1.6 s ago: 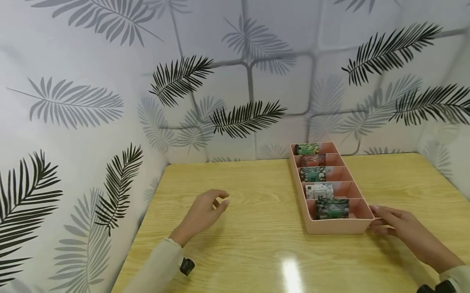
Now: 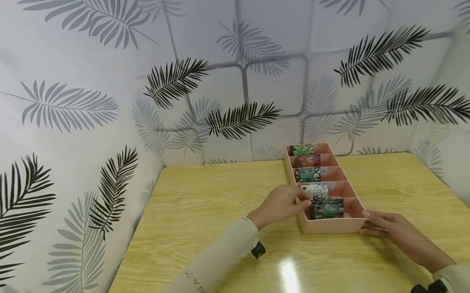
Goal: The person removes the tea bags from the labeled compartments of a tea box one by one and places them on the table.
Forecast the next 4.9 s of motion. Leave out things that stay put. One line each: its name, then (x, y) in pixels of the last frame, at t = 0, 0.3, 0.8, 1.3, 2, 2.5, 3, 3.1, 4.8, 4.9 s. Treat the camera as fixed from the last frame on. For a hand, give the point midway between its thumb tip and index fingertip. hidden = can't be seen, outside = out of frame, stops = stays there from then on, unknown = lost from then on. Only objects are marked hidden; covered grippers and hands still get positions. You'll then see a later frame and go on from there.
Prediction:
dark tea bag with green label: (328, 212) (329, 212) (331, 212) (333, 214) (326, 208) (319, 197) (308, 195) (306, 195) (241, 183) (237, 182)
left hand: (305, 199) (312, 205) (315, 206) (315, 207) (314, 194) (304, 185) (291, 179) (290, 179) (232, 172) (228, 172)

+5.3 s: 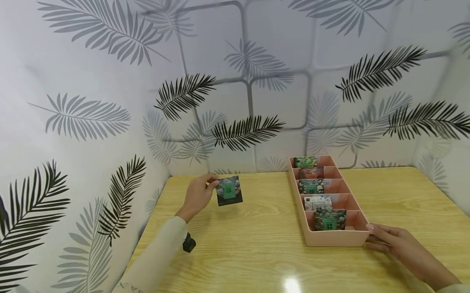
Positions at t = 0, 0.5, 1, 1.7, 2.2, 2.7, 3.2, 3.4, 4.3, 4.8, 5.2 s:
dark tea bag with green label: (228, 190) (212, 191) (201, 190) (193, 192) (193, 195) stops
left hand: (223, 178) (208, 177) (198, 178) (193, 179) (193, 183) (194, 184) (197, 183) (201, 181) (246, 183) (274, 193) (296, 199)

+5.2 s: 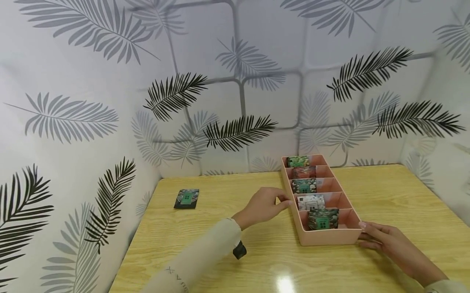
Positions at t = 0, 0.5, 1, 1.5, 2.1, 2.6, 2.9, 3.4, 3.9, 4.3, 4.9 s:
dark tea bag with green label: (323, 220) (323, 220) (323, 219) (324, 221) (325, 221) (323, 220) (320, 218) (311, 205) (295, 202) (282, 199) (263, 193)
left hand: (289, 199) (307, 209) (308, 210) (310, 214) (312, 216) (309, 209) (304, 202) (293, 191) (280, 188) (269, 187) (253, 181)

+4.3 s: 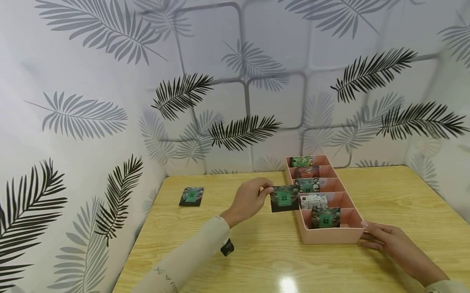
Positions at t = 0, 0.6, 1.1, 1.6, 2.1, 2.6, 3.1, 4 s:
dark tea bag with green label: (285, 198) (266, 192) (253, 189) (239, 187) (229, 189) (222, 192) (220, 193) (217, 195)
left hand: (272, 185) (257, 180) (245, 178) (232, 176) (224, 178) (218, 180) (216, 180) (214, 183)

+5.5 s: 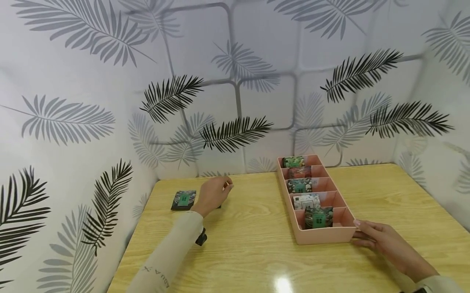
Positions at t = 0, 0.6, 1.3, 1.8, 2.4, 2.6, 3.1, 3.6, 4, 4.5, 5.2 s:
dark tea bag with green label: (319, 218) (319, 218) (319, 218) (319, 218) (321, 219) (322, 219) (322, 221) (321, 218) (315, 212) (306, 198) (285, 194)
left hand: (235, 182) (259, 186) (286, 196) (301, 204) (306, 211) (307, 212) (308, 212) (305, 203) (300, 196) (288, 186) (270, 181)

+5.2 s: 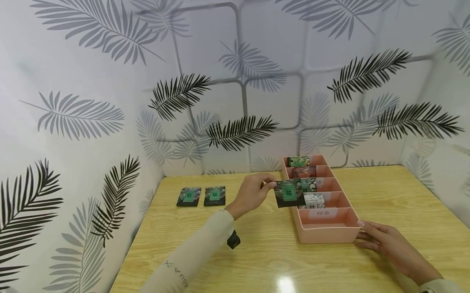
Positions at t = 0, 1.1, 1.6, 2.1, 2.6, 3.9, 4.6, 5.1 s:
dark tea bag with green label: (289, 193) (256, 189) (250, 189) (247, 190) (244, 191) (237, 193) (241, 196) (241, 196)
left hand: (274, 180) (247, 178) (242, 177) (240, 178) (237, 179) (231, 182) (237, 180) (255, 180)

